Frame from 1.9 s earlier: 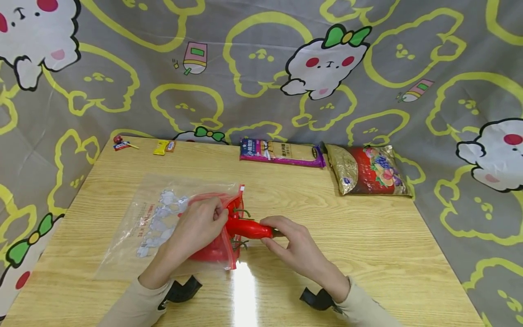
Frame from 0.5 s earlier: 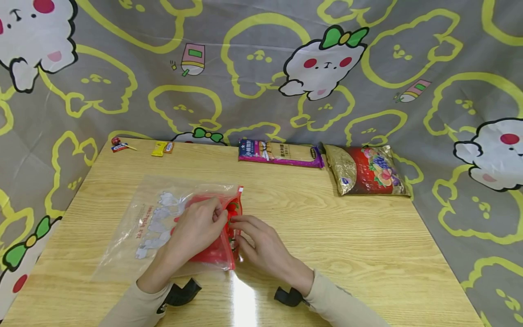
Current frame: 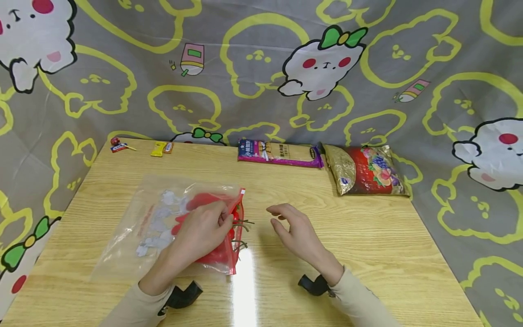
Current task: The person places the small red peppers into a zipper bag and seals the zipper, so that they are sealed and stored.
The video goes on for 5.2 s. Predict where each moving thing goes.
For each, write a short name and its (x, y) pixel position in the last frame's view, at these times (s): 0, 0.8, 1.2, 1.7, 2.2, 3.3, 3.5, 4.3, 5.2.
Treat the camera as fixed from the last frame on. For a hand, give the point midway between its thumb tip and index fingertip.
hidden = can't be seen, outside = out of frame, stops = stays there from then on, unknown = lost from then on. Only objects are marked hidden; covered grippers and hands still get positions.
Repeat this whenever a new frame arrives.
clear Toy Story zipper bag: (172, 229) (190, 227) (213, 231) (229, 238) (236, 238) (253, 216) (252, 213) (253, 214) (256, 222)
left hand: (237, 219) (250, 233) (255, 249) (270, 323) (263, 314) (192, 181) (198, 175) (204, 183) (211, 187)
right hand: (276, 215) (272, 217) (289, 222) (299, 222) (310, 219) (338, 181) (325, 179) (324, 192) (318, 189)

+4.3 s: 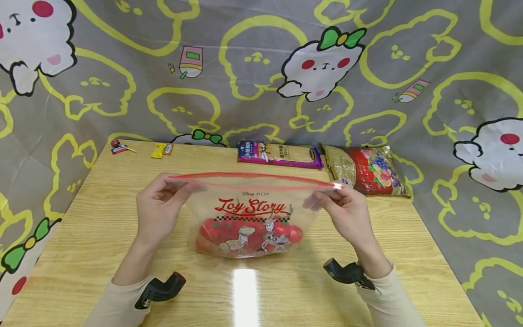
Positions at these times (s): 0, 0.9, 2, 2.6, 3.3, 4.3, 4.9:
clear Toy Story zipper bag: (251, 215) (254, 223) (260, 222) (255, 220) (255, 223) stops
left hand: (202, 185) (209, 188) (210, 175) (341, 189) (348, 192) (337, 191) (319, 190)
right hand: (323, 193) (317, 190) (334, 194) (336, 195) (348, 192) (345, 190) (343, 189)

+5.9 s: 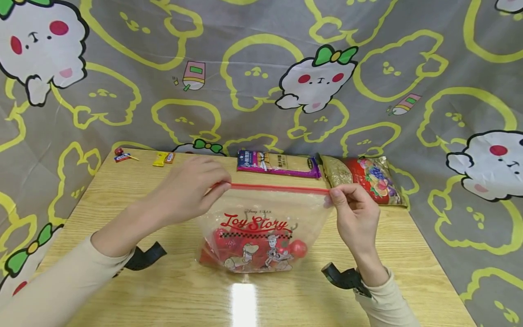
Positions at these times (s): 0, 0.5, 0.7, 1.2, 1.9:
left hand: (239, 187) (208, 186) (203, 186) (212, 192) (219, 199)
right hand: (340, 192) (342, 192) (340, 192) (340, 186) (292, 196)

